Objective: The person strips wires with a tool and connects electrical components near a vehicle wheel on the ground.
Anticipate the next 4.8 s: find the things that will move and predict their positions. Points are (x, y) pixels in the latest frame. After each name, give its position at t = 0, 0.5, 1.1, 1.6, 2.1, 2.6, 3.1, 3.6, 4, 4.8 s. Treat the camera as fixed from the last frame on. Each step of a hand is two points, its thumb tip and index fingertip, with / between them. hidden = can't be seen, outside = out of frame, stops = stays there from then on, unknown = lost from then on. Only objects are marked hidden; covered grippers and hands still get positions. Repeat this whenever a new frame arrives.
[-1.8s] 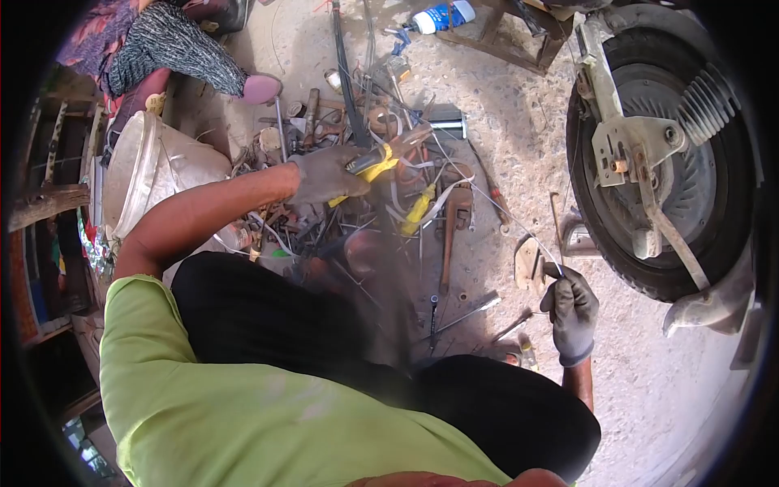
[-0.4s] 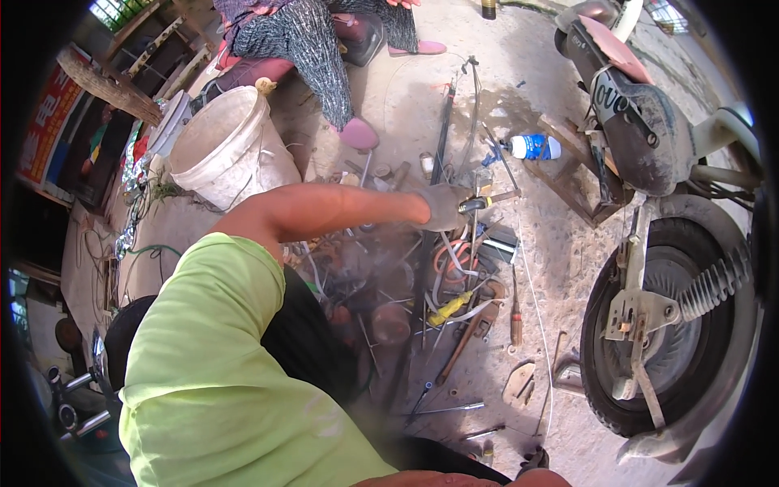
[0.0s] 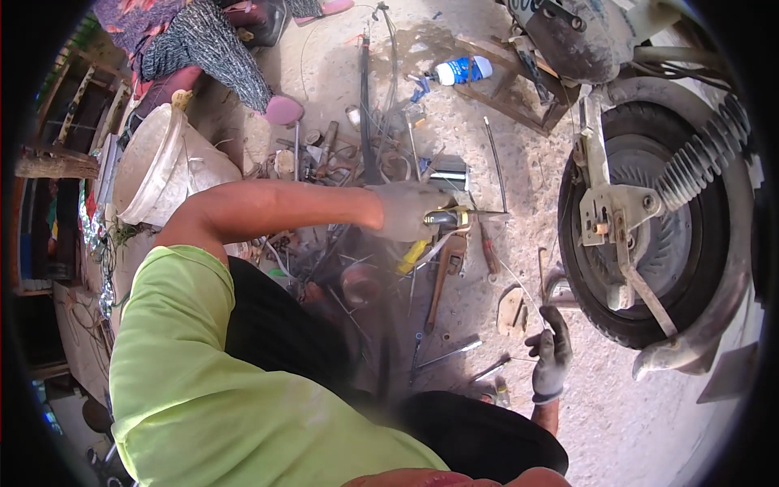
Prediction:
yellow-handled pliers: (460, 218) (473, 262) (443, 273) (432, 268) (466, 290) (458, 301) (406, 285) (424, 291) (421, 310) (355, 113)
long thin white wire: (521, 286) (552, 371) (551, 346) (523, 308) (535, 313) (542, 323) (534, 359) (519, 311) (501, 380) (564, 313)
short black cable sleeve: (495, 164) (494, 242) (476, 290) (505, 294) (505, 322) (491, 332) (448, 325) (440, 315) (462, 348) hidden
left hand: (435, 228)/(452, 201) (445, 275)/(459, 250) (414, 274)/(425, 261) (406, 281)/(407, 270) (427, 284)/(461, 278) (416, 286)/(435, 287) (379, 278)/(397, 276) (379, 287)/(396, 279) (381, 295)/(402, 293) (336, 137)/(337, 129)
right hand: (547, 331)/(550, 310) (521, 296)/(508, 288) (502, 327)/(490, 327) (539, 335)/(524, 338) (523, 337)/(507, 343) (514, 348)/(496, 351) (483, 374)/(471, 376) (536, 346)/(517, 331) (533, 358)/(522, 384) (575, 352)/(562, 358)

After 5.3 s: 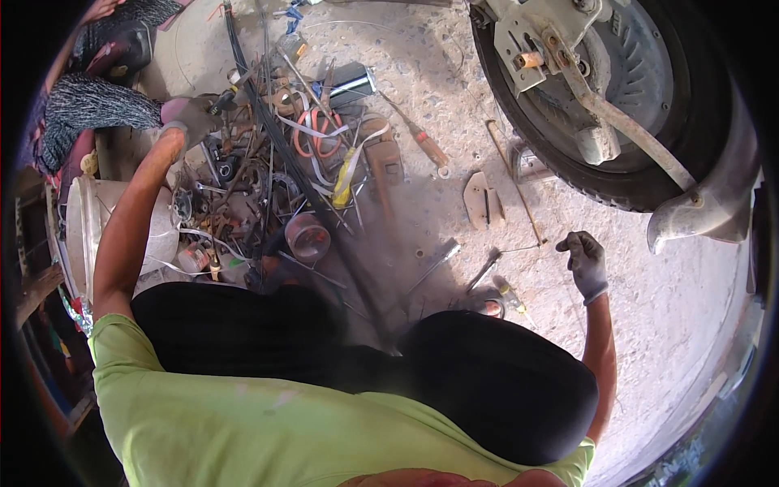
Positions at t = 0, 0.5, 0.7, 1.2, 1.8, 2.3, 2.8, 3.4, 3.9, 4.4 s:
yellow-handled pliers: (234, 89) (406, 175) (425, 216) (291, 72) (223, 83) (241, 103) (251, 116) hidden hidden hidden
long thin white wire: (503, 187) (455, 190) (440, 170) (405, 128) (411, 105) stops
long black cable housing: hidden hidden hidden hidden (554, 284) (558, 291) (525, 228) (449, 140) (482, 90) (483, 81)
left hand: (214, 125)/(219, 107) (358, 204)/(372, 189) (370, 230)/(385, 215) (277, 105)/(278, 93) (220, 108)/(217, 101) (236, 122)/(230, 112) (256, 140)/(246, 132) (451, 9)/(437, 28) outside outside
right hand: (571, 236)/(564, 245) (444, 214)/(441, 229) (439, 229)/(429, 225) (494, 213)/(489, 217) (559, 236)/(557, 230) (560, 299)/(566, 289) (536, 244)/(534, 239) (456, 67)/(442, 68) (505, 106)/(489, 105) (510, 109)/(496, 108)

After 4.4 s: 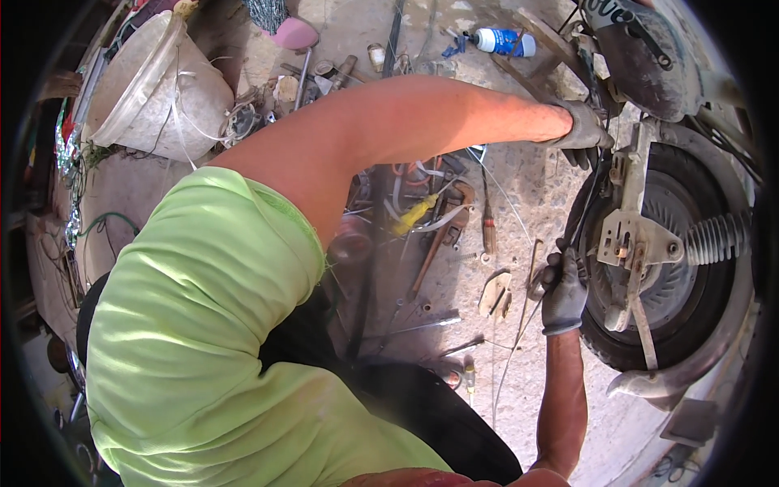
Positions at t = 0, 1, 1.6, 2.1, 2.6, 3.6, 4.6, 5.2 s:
left hand: (609, 145)/(600, 152) (620, 131)/(600, 129) (613, 133)/(601, 136) (613, 135)/(601, 136) (609, 134)/(597, 136) (588, 162)/(593, 149) (584, 172)/(597, 157) (565, 171)/(592, 164)

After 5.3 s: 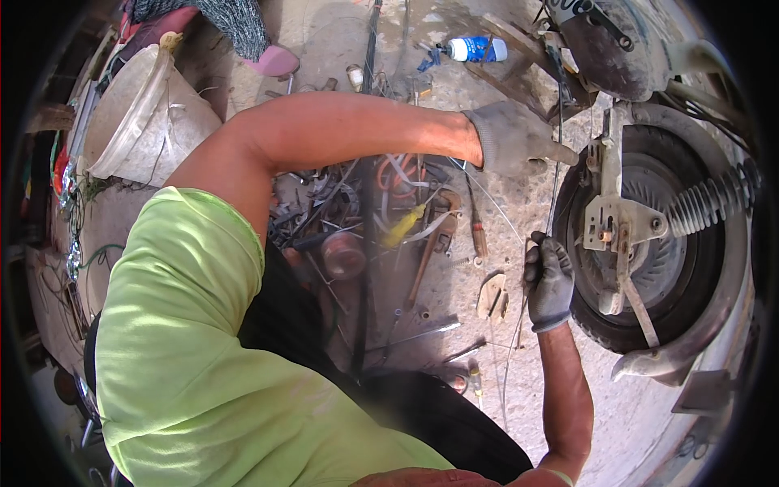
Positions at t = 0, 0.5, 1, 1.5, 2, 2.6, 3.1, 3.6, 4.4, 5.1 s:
yellow-handled pliers: hidden hidden hidden hidden (362, 128) (408, 137) (450, 156) (463, 169) (482, 177) (481, 181)
long black cable housing: (549, 225) (545, 229) (547, 219) (541, 209) (523, 200) (529, 193) (527, 192) (529, 192) (513, 214) (509, 217)
left hand: (534, 176)/(565, 160) (539, 192)/(562, 178) (532, 193)/(553, 190) (489, 139)/(501, 124) (359, 150)/(363, 104) (399, 156)/(409, 170) (416, 186)/(416, 147) (418, 203)/(430, 189) (436, 207)/(451, 185) (433, 204)/(446, 194)
right hand: (547, 242)/(536, 237) (558, 227)/(540, 215) (554, 216)/(538, 211) (545, 221)/(533, 225) (529, 205)/(516, 210) (535, 191)/(521, 193) (533, 191)/(520, 190) (536, 188)/(524, 183) (519, 188)/(505, 186) (511, 191)/(500, 191)

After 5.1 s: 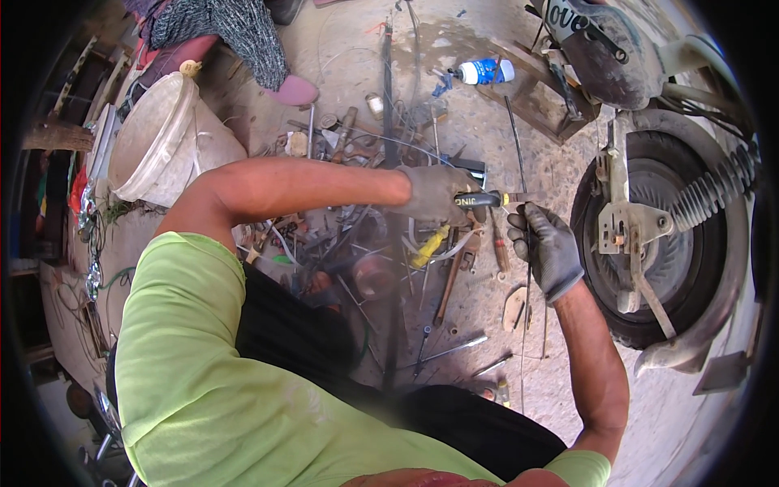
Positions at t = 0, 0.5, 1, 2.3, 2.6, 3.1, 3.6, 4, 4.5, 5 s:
left hand: (459, 223)/(470, 214) (465, 226)/(466, 215) (474, 228)/(475, 220) (476, 227)/(471, 214) (476, 231)/(474, 219) (473, 227)/(474, 215) (478, 239)/(470, 223) (478, 246)/(467, 223) (477, 236)/(471, 226) (473, 239)/(470, 222)

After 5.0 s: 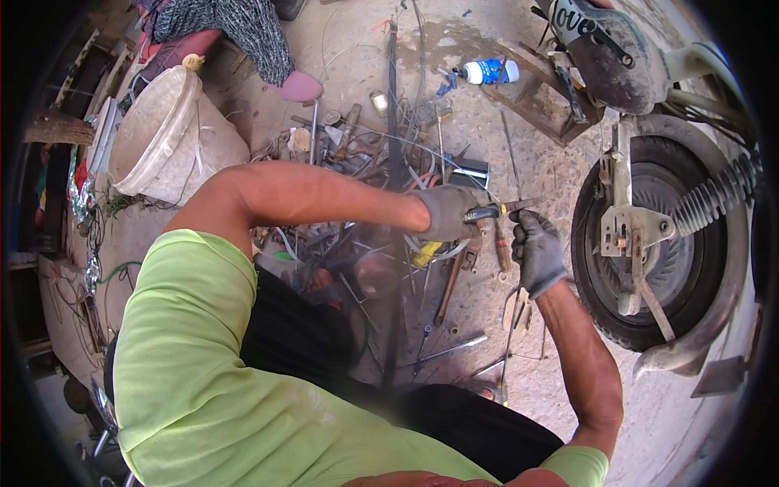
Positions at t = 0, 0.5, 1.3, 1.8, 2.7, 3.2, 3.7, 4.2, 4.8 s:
yellow-handled pliers: (500, 209) (481, 209) (454, 318) (438, 313) (447, 312) stops
long black cable housing: (523, 241) (514, 252) (465, 292) (490, 310) (533, 326) (516, 320) (519, 320) (521, 316) (533, 318)
left hand: (476, 239)/(473, 222) (455, 228)/(452, 210) (424, 308)/(433, 300) (425, 316)/(429, 303) (484, 296)/(477, 280) (497, 311)/(496, 301) (457, 308)/(459, 306) (453, 308)/(458, 306) (523, 312)/(522, 312)
right hand: (522, 212)/(514, 215) (517, 251)/(511, 258) (457, 284)/(455, 282) (496, 326)/(490, 319) (542, 333)/(531, 345) (515, 329)/(508, 324) (518, 327)/(511, 321) (528, 324)/(521, 315) (541, 320)/(529, 314)

